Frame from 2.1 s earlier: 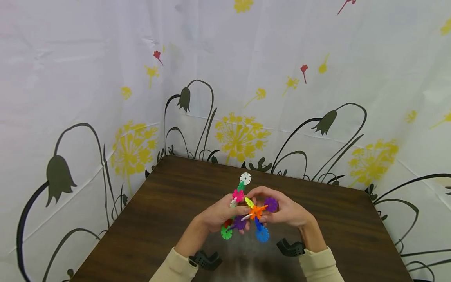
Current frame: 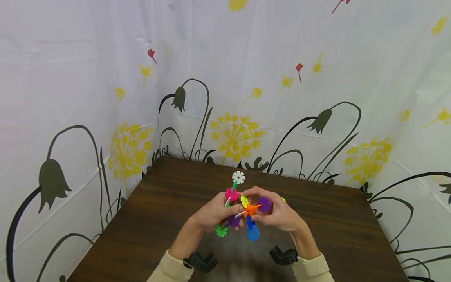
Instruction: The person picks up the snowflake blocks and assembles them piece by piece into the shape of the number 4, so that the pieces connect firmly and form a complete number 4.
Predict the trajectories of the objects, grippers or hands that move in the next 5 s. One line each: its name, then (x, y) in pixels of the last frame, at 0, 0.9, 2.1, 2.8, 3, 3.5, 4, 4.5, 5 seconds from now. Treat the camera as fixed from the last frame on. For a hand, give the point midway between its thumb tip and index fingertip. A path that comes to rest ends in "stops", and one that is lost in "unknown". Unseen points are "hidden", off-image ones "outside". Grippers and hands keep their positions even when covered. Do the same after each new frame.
multicolored snowflake block assembly: (241, 209) (235, 191) (238, 193) (239, 194) (240, 192) (244, 191) (243, 193) stops
yellow-green snowflake block: (283, 201) hidden (283, 200) (282, 188) (279, 176) (259, 175) (249, 179) stops
left hand: (237, 207) (230, 187) (233, 191) (234, 193) (236, 191) stops
right hand: (237, 205) (261, 193) (276, 201) (275, 188) (273, 176) (255, 173) (243, 177) (240, 183) (237, 188)

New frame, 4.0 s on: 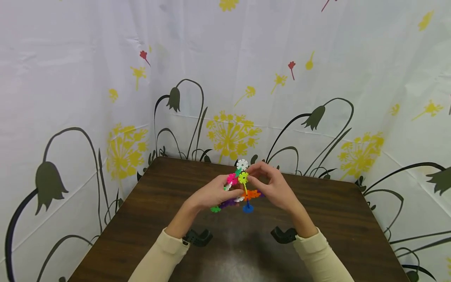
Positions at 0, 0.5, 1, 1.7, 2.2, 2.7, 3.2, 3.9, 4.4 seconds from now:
multicolored snowflake block assembly: (239, 191) (239, 193) (237, 192) (236, 193) (235, 195) (234, 195) (234, 193) (238, 193) (244, 202)
yellow-green snowflake block: (244, 178) (244, 181) (242, 180) (242, 182) (242, 183) (241, 184) (241, 181) (243, 178) (249, 189)
left hand: (234, 191) (235, 191) (234, 190) (233, 192) (232, 194) (232, 191) (232, 188) (229, 178) (235, 191)
right hand: (238, 176) (236, 181) (233, 186) (233, 188) (232, 189) (233, 192) (232, 187) (251, 188) (257, 198)

